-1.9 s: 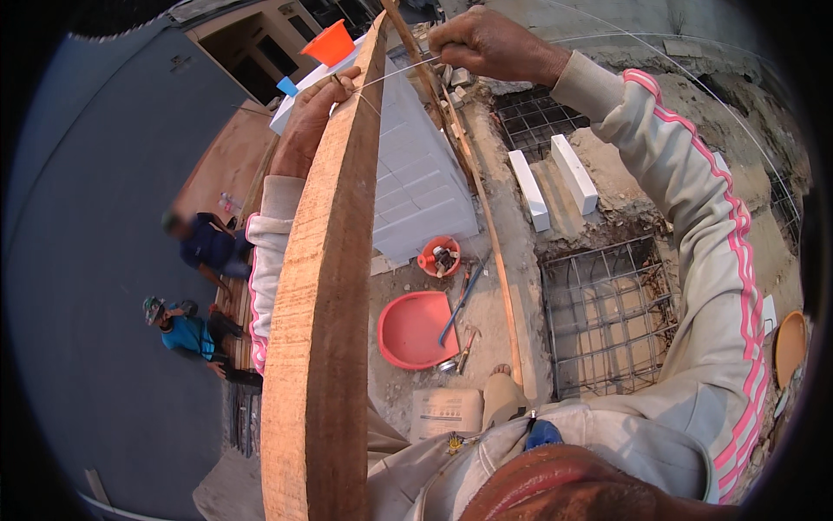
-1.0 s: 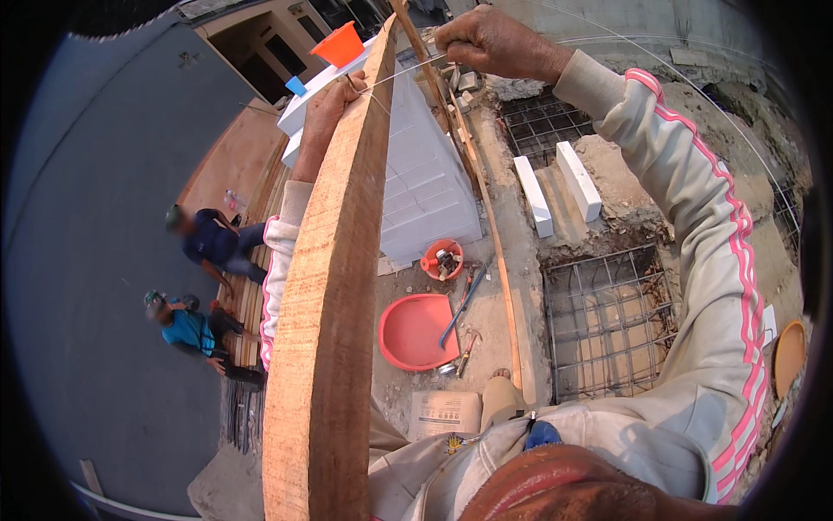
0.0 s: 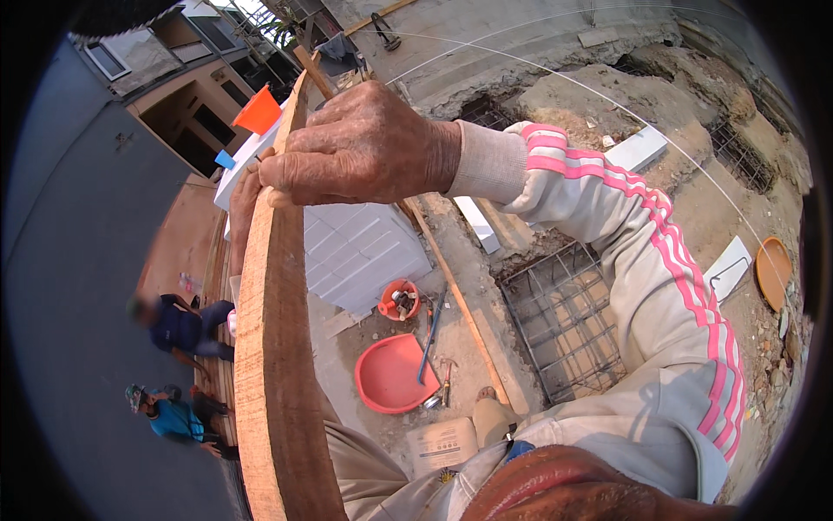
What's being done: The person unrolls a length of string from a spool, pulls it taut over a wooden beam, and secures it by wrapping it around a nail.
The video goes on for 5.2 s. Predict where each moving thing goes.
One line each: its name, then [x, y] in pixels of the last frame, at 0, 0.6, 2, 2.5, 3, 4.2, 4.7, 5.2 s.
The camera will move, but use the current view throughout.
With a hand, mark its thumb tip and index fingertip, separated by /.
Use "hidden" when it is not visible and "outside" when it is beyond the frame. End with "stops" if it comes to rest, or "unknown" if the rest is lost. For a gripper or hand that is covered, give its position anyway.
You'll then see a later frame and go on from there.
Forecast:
white string: [302, 155] [294, 175] hidden hidden [336, 261] [402, 147] [319, 155] [318, 121]
left hand: [258, 174]/[267, 165] [249, 176]/[256, 169] [433, 387]/[441, 384] [398, 350]/[404, 348] [333, 305]/[332, 292] [269, 210]/[255, 195] [294, 206]/[285, 181] [290, 200]/[284, 177]
right hand: [311, 208]/[294, 182] [315, 188]/[315, 184] unknown

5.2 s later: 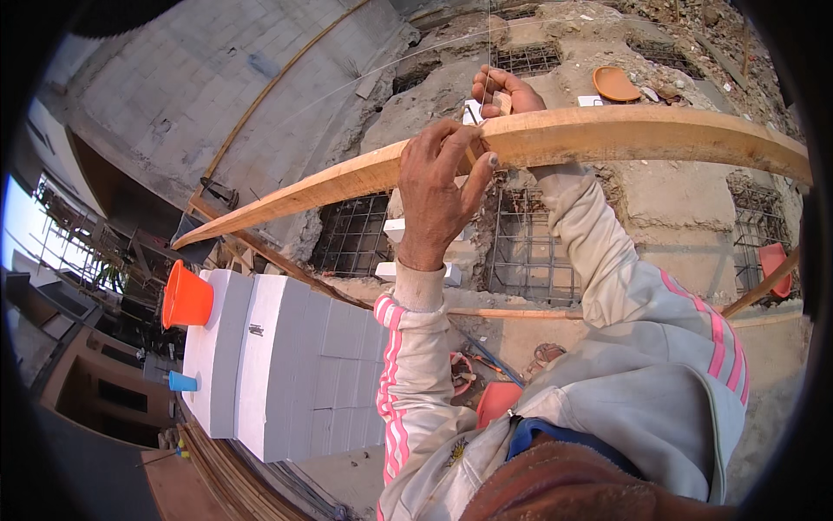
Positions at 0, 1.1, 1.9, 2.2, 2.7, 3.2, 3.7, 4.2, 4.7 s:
white string: [489, 65] [494, 66] [496, 186] [496, 171] [540, 185] [489, 93] [526, 97] [530, 134] [533, 156]
small tile shard: [501, 103] hidden [552, 230] hidden hidden hidden hidden [561, 83] [510, 98]
left hand: [491, 161]/[478, 134] [507, 185]/[480, 141] [491, 204]/[473, 183] [519, 185]/[519, 174] [533, 206]/[523, 190] [489, 93]/[477, 94] [504, 111]/[504, 96] [502, 173]/[511, 152] [506, 211]/[513, 190]
right hand: [498, 71]/[484, 70] [487, 94]/[477, 87] [551, 212]/[547, 214] [591, 295]/[587, 287] [578, 249]/[572, 246] [511, 179]/[500, 163] [550, 77]/[535, 92] [561, 75]/[543, 59] [489, 71]/[474, 93]

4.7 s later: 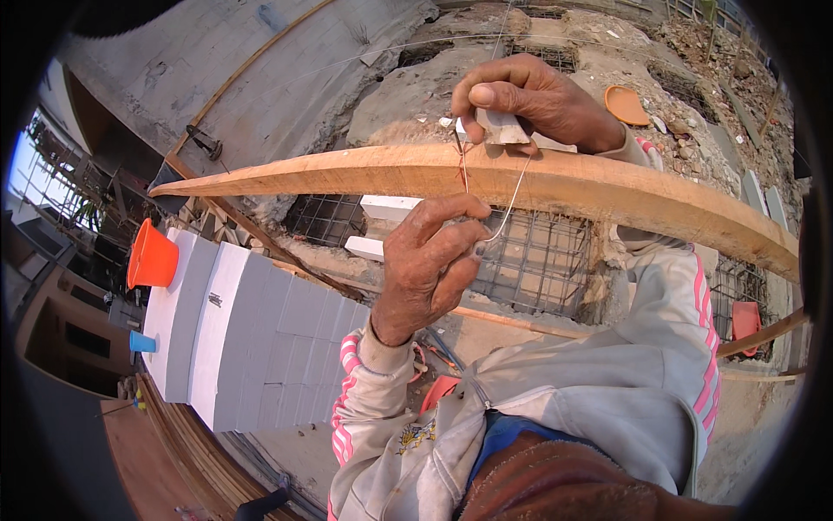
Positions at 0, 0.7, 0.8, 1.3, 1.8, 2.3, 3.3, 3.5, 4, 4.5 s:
white string: [514, 198] [506, 209] [512, 204] [502, 194] [502, 202] [491, 197] [458, 207] [498, 220] [502, 221] [492, 236]
small tile shard: [502, 128] [497, 146] [497, 146] [468, 137] [458, 154] [476, 170] [521, 174] [490, 140] [531, 205] [551, 244]
left hand: [469, 252]/[480, 233] [470, 257]/[479, 237] [470, 258]/[478, 237] [461, 247]/[463, 229] [457, 246]/[462, 228] [449, 216]/[453, 212] [428, 229]/[431, 222] [457, 279]/[445, 269] [460, 300]/[463, 294] [458, 313]/[459, 307]
right hand: [484, 92]/[462, 111] [514, 140]/[486, 129] [515, 145]/[487, 129] [488, 153]/[465, 132] [475, 168]/[460, 152] [491, 191]/[490, 173] [526, 194]/[521, 182] [508, 157]/[498, 150] [579, 193]/[547, 189] [545, 242]/[536, 231]

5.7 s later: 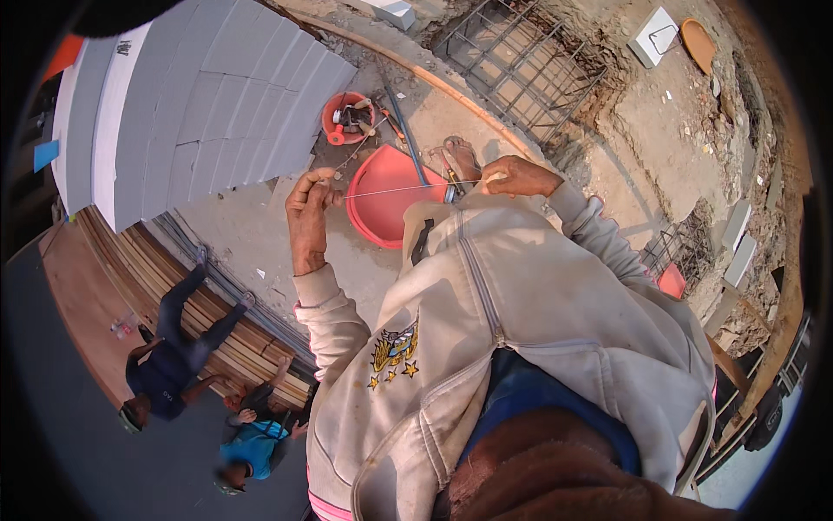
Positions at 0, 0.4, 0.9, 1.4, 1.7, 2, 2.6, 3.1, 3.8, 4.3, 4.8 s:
white string: [401, 189] [329, 235] [392, 239] [442, 262] [432, 258] [411, 206] hidden hidden hidden hidden hidden
grey spool of white string: [452, 193] [452, 193] [452, 193] [452, 193] [452, 199] [434, 205] [396, 248] [310, 147] [469, 56] [448, 41] [422, 42]
small tile shard: [492, 180] [493, 187] hidden hidden hidden hidden [432, 254] [665, 113] hidden hidden hidden
left hand: [321, 184]/[331, 173] [193, 281]/[193, 266] [411, 269]/[415, 264] [453, 276]/[454, 271] [447, 277]/[448, 272] [436, 270]/[439, 265] [391, 254]/[398, 245] [300, 170]/[316, 169] [460, 70]/[453, 74] [443, 54]/[433, 63] [419, 57]/[411, 59]
right hand: [485, 192]/[487, 190] [480, 197]/[481, 198] [473, 178]/[477, 181] [457, 195]/[466, 200] [455, 201]/[464, 208] [445, 207]/[452, 205] [414, 250]/[419, 249] [684, 107]/[672, 83] unknown

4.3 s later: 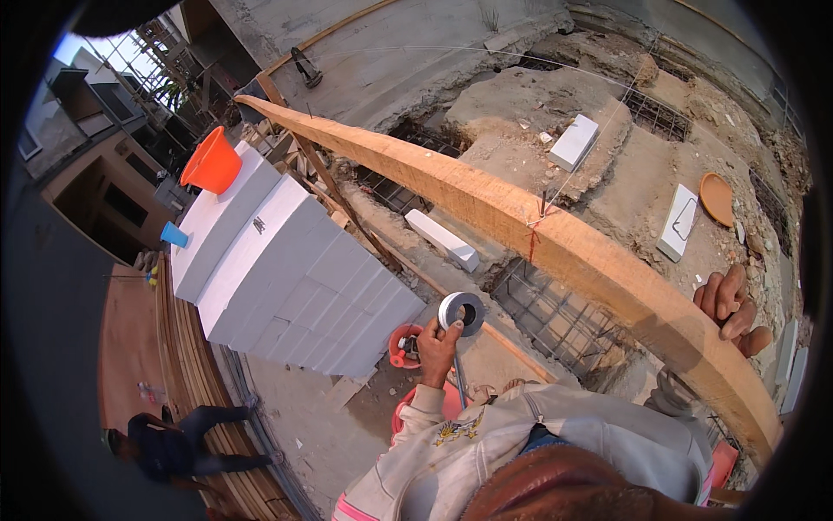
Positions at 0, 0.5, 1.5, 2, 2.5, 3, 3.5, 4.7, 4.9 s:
grey spool of white string: [461, 314] [441, 315] [411, 330] [461, 303] [568, 296] [695, 212] [748, 189] [771, 179] [776, 154]
left hand: [458, 323]/[453, 328] [441, 324]/[438, 325] [408, 338]/[411, 341] [459, 308]/[458, 312] [577, 295]/[563, 294] [716, 229]/[703, 209] [773, 213]/[765, 194] [770, 174]/[764, 177] [773, 149]/[770, 155]
right hand: [771, 330]/[724, 348] [774, 307]/[730, 330] unknown

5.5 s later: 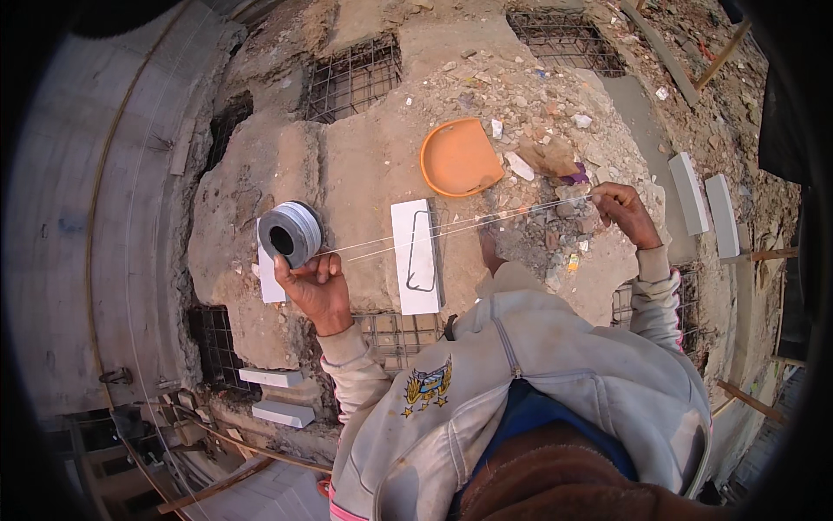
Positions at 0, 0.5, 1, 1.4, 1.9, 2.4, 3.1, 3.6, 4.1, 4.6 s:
white string: [449, 228] [398, 91] [386, 66] [331, 49] [358, 4] [352, 0] outside [358, 0] [373, 7] outside
grey spool of white string: [289, 234] [247, 128] [270, 91] [257, 70] [224, 111] [266, 53] [319, 3] [311, 8] [328, 11] outside
small tile shard: hidden hidden hidden hidden hidden hidden outside outside [449, 3] outside
left hand: [275, 259]/[297, 249] [241, 143]/[261, 132] [262, 99]/[280, 88] [251, 78]/[266, 68] [219, 113]/[230, 108] [258, 56]/[271, 57] [305, 3]/[320, 7] [300, 9]/[313, 12] [317, 10]/[328, 15] outside
right hand: [597, 198]/[591, 203] [573, 65]/[573, 72] [586, 51]/[584, 56] [513, 14]/[516, 19] outside outside outside outside outside outside

